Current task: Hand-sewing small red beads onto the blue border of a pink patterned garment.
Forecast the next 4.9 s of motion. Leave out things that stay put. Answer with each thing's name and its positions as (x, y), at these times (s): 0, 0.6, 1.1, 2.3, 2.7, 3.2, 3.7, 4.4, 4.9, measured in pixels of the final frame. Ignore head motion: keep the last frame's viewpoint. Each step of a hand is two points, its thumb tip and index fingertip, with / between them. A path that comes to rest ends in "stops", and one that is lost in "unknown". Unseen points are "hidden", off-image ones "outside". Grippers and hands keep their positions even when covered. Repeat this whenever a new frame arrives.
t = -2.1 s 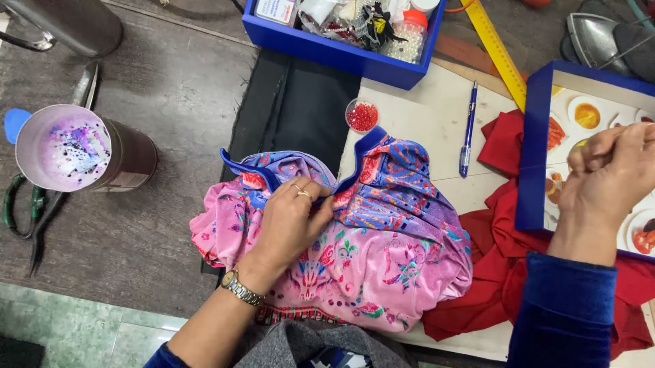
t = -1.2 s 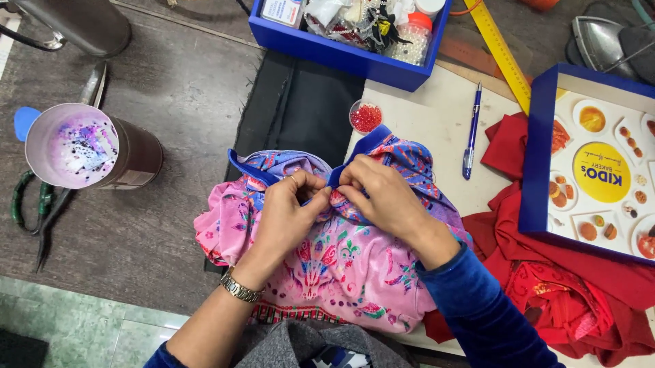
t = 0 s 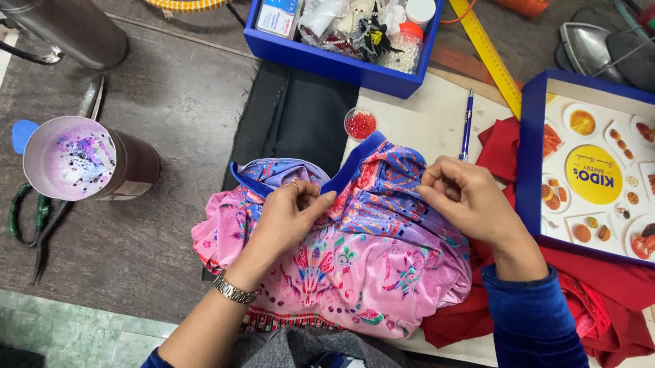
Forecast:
pink patterned garment with blue border: (336, 250) (340, 249) (340, 232) stops
sewing needle with thread: (418, 189) (443, 174) (412, 121) (362, 159) (376, 144) (375, 117) (369, 117) stops
left hand: (333, 199)/(321, 201) (351, 182)/(349, 178) (356, 168)/(356, 164) (357, 157)/(355, 163) (353, 144)/(349, 147) (319, 107)/(301, 119) stops
right hand: (422, 194)/(427, 194) (453, 182)/(444, 176) (420, 121)/(412, 114) (372, 163)/(364, 160) (382, 149)/(383, 147) (378, 119)/(384, 124) (375, 118)/(378, 122) (373, 119)/(376, 123) (368, 119)/(371, 124)

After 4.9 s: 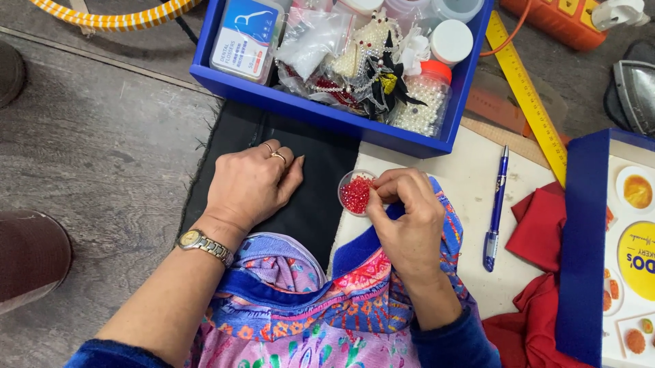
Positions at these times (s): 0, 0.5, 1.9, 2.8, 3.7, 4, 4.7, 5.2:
right hand: (372, 187)/(377, 198) (371, 191)/(375, 205) (378, 186)/(379, 200) (371, 187)/(376, 202) (372, 189)/(376, 205) (377, 187)/(382, 202) (383, 189)/(394, 197) (374, 189)/(381, 202)

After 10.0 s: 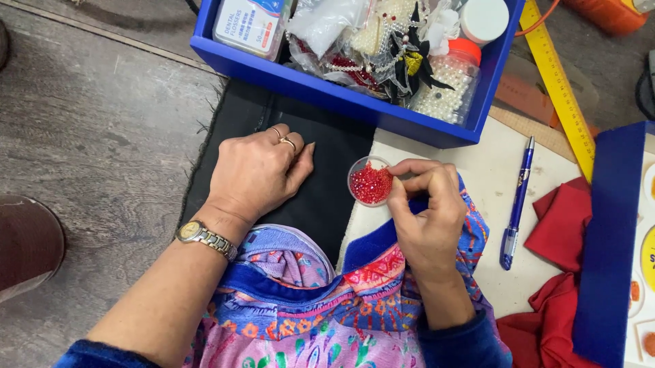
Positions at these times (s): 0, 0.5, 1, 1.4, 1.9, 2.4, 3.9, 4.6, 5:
right hand: (395, 176)/(400, 194) (390, 179)/(395, 196) (388, 180)/(393, 196) (390, 180)/(395, 196) (390, 177)/(394, 193) (388, 177)/(393, 193) (384, 181)/(387, 197) (395, 185)/(401, 202) (390, 183)/(394, 200)

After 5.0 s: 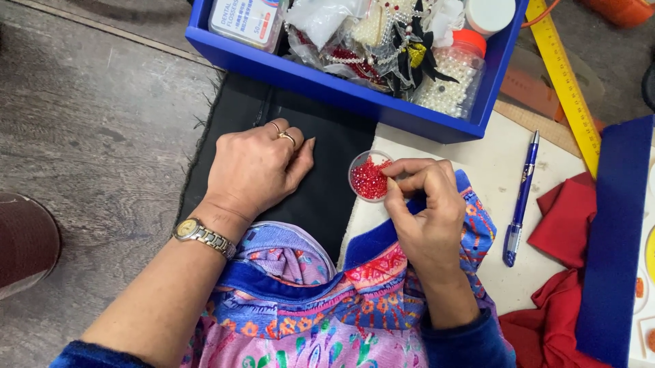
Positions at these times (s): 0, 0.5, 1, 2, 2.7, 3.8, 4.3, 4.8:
sewing needle with thread: (385, 176) (384, 175) (384, 176) (378, 174) (404, 176) (430, 244) (411, 250) (406, 231)
left hand: (312, 142)/(291, 157) (311, 141)/(289, 157) (312, 141)/(289, 157) (311, 142)/(289, 156) (305, 142)/(281, 156) (422, 243)/(423, 223) (412, 236)/(410, 229) (404, 247)/(396, 242)
right hand: (391, 178)/(395, 195) (391, 178)/(396, 195) (391, 179)/(395, 196) (383, 181)/(389, 196) (406, 178)/(418, 189) (433, 265)/(439, 270) (403, 259)/(397, 254) (415, 229)/(401, 229)

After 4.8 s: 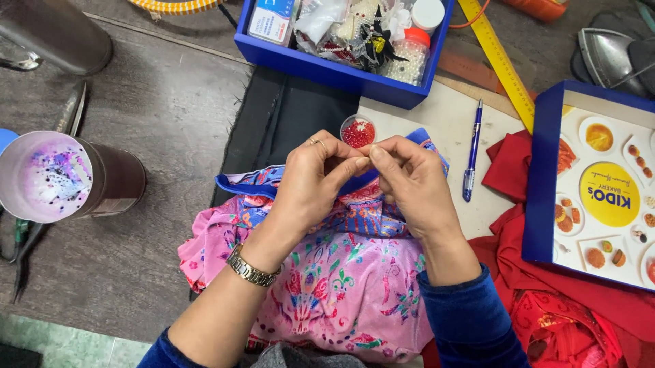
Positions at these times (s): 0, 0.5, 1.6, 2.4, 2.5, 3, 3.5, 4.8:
sewing needle with thread: (366, 151) (357, 156) (371, 156) hidden hidden hidden (359, 183) (359, 177)
left hand: (364, 159)/(360, 159) (362, 170)/(359, 170) (351, 179)/(349, 180) (350, 183)/(349, 186) (352, 182)/(350, 184) (347, 186)/(345, 189) (350, 186)/(347, 187) (353, 188)/(357, 197)
right hand: (373, 150)/(365, 154) (361, 158)/(361, 159) (379, 168)/(367, 157) (442, 150)/(443, 129) (384, 173)/(374, 150) (383, 170)/(376, 145) (366, 189)/(361, 188) (364, 181)/(362, 179)

